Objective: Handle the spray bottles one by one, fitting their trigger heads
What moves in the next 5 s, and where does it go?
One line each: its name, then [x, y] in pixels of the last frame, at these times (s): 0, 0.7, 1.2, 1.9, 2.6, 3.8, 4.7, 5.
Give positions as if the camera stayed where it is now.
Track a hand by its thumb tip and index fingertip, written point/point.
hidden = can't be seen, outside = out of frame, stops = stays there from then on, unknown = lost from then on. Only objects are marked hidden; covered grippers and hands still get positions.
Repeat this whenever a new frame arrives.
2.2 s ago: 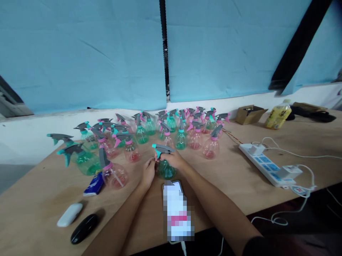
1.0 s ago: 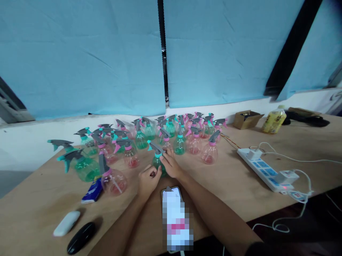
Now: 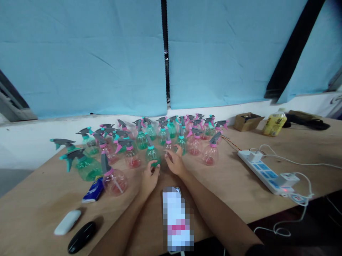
pink spray bottle with pink and grey trigger: [169, 148] [169, 152] [170, 158] [171, 168] [172, 168] [172, 167] [169, 153] [167, 149]
left hand: [159, 165]/[158, 162] [159, 166]/[158, 162] [160, 167]/[161, 165] stops
right hand: [167, 156]/[164, 150] [167, 154]/[167, 159] unknown

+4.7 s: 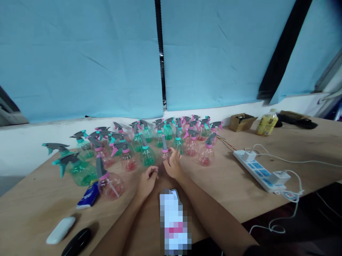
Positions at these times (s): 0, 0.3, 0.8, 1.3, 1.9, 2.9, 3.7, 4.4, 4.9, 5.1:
pink spray bottle with pink and grey trigger: [166, 155] [164, 151] [161, 149] stops
green spray bottle with teal and grey trigger: [178, 144] [178, 144] [178, 144] [178, 143] [175, 144] [175, 157] [169, 169] stops
right hand: [166, 159]/[168, 149] [165, 159]/[166, 148] [170, 156]/[171, 148] [174, 148]/[184, 141] [173, 150]/[181, 141] [170, 152]/[178, 140] [163, 163]/[159, 163] stops

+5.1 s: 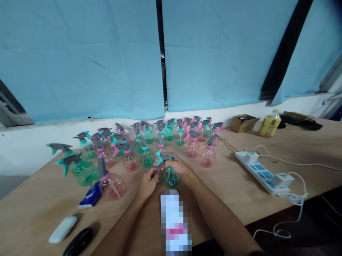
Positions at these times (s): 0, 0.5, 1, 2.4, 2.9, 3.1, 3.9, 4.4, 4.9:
green spray bottle with teal and grey trigger: [169, 171] [170, 169] [177, 156] [174, 146] stops
right hand: [165, 165]/[161, 166] [164, 164]/[159, 162] [175, 156]/[178, 143] [177, 157]/[177, 148] [185, 152]/[194, 143] [186, 152]/[195, 142] [186, 150]/[196, 140] [185, 153]/[195, 143] [183, 147]/[190, 142]

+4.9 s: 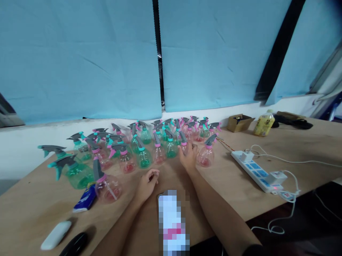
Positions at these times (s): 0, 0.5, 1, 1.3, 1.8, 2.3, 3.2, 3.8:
pink spray bottle with pink and grey trigger: [184, 148] [182, 156] [170, 169] [170, 171] stops
right hand: [180, 147]/[187, 142] [178, 149]/[179, 148] [167, 162]/[167, 157] [164, 164]/[160, 160] [165, 166]/[160, 165] [165, 166]/[158, 163] [165, 167]/[161, 167] [164, 166]/[159, 165]

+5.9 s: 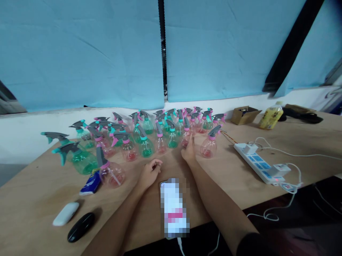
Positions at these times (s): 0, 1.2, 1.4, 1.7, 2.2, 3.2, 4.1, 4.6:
pink spray bottle with pink and grey trigger: [209, 143] [210, 142] [202, 145] [185, 153] [175, 162] [171, 163] stops
right hand: [183, 148]/[191, 134] [207, 138]/[221, 130] [197, 137]/[201, 132] [180, 147]/[178, 140] [171, 157]/[164, 155] [166, 158]/[160, 157] stops

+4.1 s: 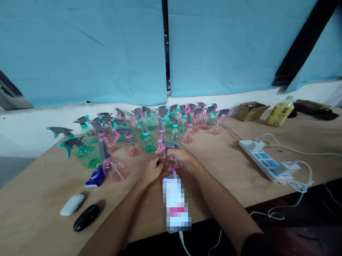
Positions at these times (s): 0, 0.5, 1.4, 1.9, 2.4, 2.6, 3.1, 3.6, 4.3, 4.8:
pink spray bottle with pink and grey trigger: [172, 158] [172, 158] [204, 139] [207, 133] stops
pink spray bottle with pink and grey trigger: [113, 165] [113, 165] [113, 165] [113, 165] [113, 160] [114, 158] [129, 157] [160, 155] [172, 158] [172, 158]
left hand: [163, 162]/[167, 160] [162, 162]/[167, 161] [152, 157]/[155, 150] [117, 153]/[90, 151] [117, 147]/[88, 135] [117, 148]/[93, 137] [132, 148]/[123, 136] [163, 160]/[163, 149] [164, 166]/[168, 164] [165, 167]/[167, 165]
right hand: [167, 153]/[162, 151] [167, 153]/[162, 152] [200, 135]/[212, 126] [204, 132]/[215, 127] [200, 134]/[213, 128] [198, 133]/[215, 127] [170, 147]/[174, 132] [155, 154]/[163, 134] [167, 151]/[162, 150] [167, 151]/[163, 153]

